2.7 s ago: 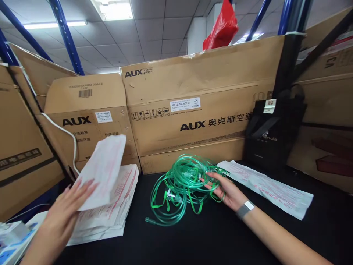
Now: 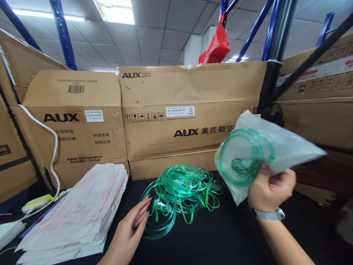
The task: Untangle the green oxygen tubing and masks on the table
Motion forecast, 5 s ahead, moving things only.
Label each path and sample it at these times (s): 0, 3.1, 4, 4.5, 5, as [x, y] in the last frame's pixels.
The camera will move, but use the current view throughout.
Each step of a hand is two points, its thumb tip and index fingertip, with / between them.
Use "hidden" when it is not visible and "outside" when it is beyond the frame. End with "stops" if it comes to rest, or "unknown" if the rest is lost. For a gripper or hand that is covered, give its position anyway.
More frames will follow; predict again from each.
tangle of green tubing and masks: [179, 193] [176, 191] [177, 188] [173, 195] [171, 192]
right hand: [262, 163]/[264, 160] [196, 181]/[199, 189] [191, 183]/[188, 190] [201, 177]/[203, 183] [192, 186]/[194, 172]

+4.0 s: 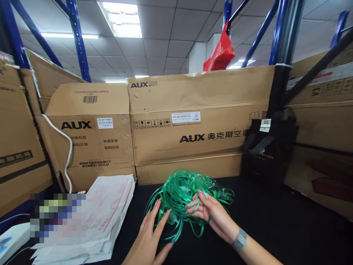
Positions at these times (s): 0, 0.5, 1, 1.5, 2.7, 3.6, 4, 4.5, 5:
tangle of green tubing and masks: [183, 196] [180, 203] [178, 200] [173, 196] [170, 198] stops
clear green oxygen mask: hidden hidden hidden hidden [163, 240] [196, 197] [181, 229] [171, 239] [169, 262]
green elastic strap: hidden hidden hidden hidden [156, 254] [169, 209] [170, 224] [165, 231] [167, 253]
left hand: [167, 236]/[170, 210] [150, 218]/[148, 196] [163, 240]/[170, 216] [158, 227]/[164, 207] [167, 233]/[170, 224] [143, 208]/[147, 206] [165, 235]/[164, 226] [166, 233]/[163, 232] [161, 246]/[172, 249]
right hand: [198, 191]/[195, 198] [208, 184]/[211, 191] [199, 194]/[201, 179] [203, 189]/[199, 180] [174, 255]/[166, 236] [201, 194]/[196, 201] [188, 217]/[180, 212] [183, 232]/[175, 216] outside/[171, 247]

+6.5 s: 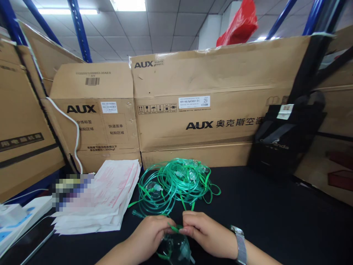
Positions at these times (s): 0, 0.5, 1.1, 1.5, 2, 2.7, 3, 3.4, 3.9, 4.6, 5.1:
clear green oxygen mask: [175, 247] [174, 237] [175, 231] [167, 218] [177, 229] [184, 231] [184, 235] [184, 239] stops
green elastic strap: [174, 230] [179, 218] [186, 211] [190, 206] [176, 243] [185, 248] [187, 252] [188, 255] [183, 251] [189, 246] [188, 246]
small metal nose clip: hidden hidden [165, 232] [160, 215] hidden hidden hidden hidden hidden hidden hidden
left hand: [168, 228]/[178, 237] [171, 220]/[171, 235] [173, 219]/[173, 229] [164, 201]/[165, 208] [172, 217]/[168, 225] [176, 234]/[174, 216] [179, 239]/[174, 222] [181, 243]/[172, 229] [176, 231]/[172, 228] [178, 229]/[165, 230] [176, 232]/[164, 234]
right hand: [180, 228]/[192, 238] [188, 213]/[200, 223] [193, 203]/[204, 212] [197, 196]/[204, 204] [182, 224]/[191, 227] [182, 218]/[195, 232] [180, 225]/[192, 237] [179, 230]/[191, 240] [179, 230]/[195, 245] [180, 231]/[195, 242] [178, 231]/[195, 239]

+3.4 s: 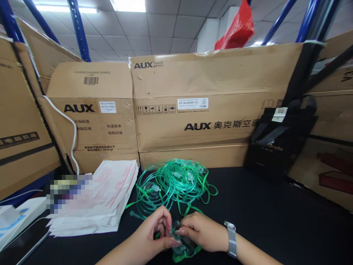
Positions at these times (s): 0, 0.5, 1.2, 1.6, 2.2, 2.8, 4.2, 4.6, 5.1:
clear green oxygen mask: [181, 239] [180, 238] [179, 239] [179, 239] [180, 237] [172, 216] [170, 212] [165, 219] [169, 228]
green elastic strap: [185, 255] [181, 250] [187, 246] [186, 247] [187, 244] [170, 233] [178, 214] [175, 209] [173, 213]
left hand: [179, 242]/[170, 229] [174, 231]/[170, 228] [176, 229]/[163, 230] [174, 232]/[162, 234] [174, 232]/[162, 233] [169, 212]/[158, 219] [171, 219]/[173, 225] [166, 209]/[161, 199] [171, 213]/[165, 222]
right hand: [177, 230]/[188, 240] [177, 230]/[193, 245] [178, 231]/[192, 242] [176, 231]/[193, 239] [174, 226]/[190, 239] [181, 202]/[178, 213] [179, 220]/[182, 211] [183, 213]/[183, 206] [173, 239]/[178, 228]

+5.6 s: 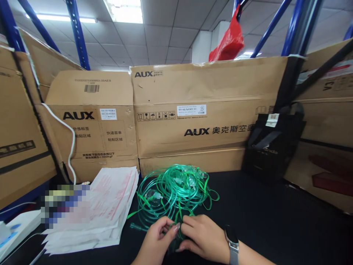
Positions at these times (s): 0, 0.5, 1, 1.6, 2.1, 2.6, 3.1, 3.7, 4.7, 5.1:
clear green oxygen mask: [175, 236] [173, 232] [156, 208] [167, 223] [177, 224] [180, 225] [176, 223] stops
green elastic strap: [181, 219] [178, 228] [183, 243] [183, 250] stops
small metal nose clip: hidden hidden hidden [164, 226] hidden hidden hidden [181, 222] stops
left hand: [180, 224]/[177, 232] [177, 220]/[169, 233] [156, 198]/[152, 209] [166, 207]/[167, 212] [173, 215]/[176, 216] [188, 240]/[186, 225] [185, 230]/[181, 221] [187, 234]/[182, 223] [186, 236]/[180, 231] [178, 232]/[180, 240]
right hand: [179, 250]/[184, 237] [179, 241]/[183, 237] [177, 233]/[189, 244] [187, 202]/[188, 198] [181, 222]/[176, 216] [184, 213]/[180, 209] [182, 224]/[175, 222] [181, 214]/[182, 223] [181, 213]/[183, 222] [179, 219]/[182, 224]

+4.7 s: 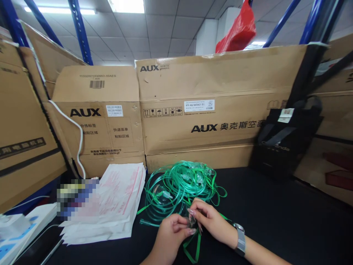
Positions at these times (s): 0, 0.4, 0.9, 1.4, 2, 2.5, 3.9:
clear green oxygen mask: [190, 220] [187, 219] [188, 228] [186, 230] [184, 220] [187, 223] [185, 226]
small metal nose clip: [191, 218] [189, 218] [190, 218] [190, 221] hidden hidden [198, 211]
left hand: [196, 232]/[190, 226] [187, 227]/[189, 235] [188, 224]/[183, 233] [184, 219]/[180, 233] [183, 216]/[179, 228] [187, 220]/[182, 232] [180, 210]/[179, 211]
right hand: [190, 210]/[192, 218] [189, 215]/[191, 220] [189, 212]/[191, 220] [189, 215]/[191, 224] [185, 227]/[187, 229] [189, 237]/[192, 244] [198, 202]/[199, 210]

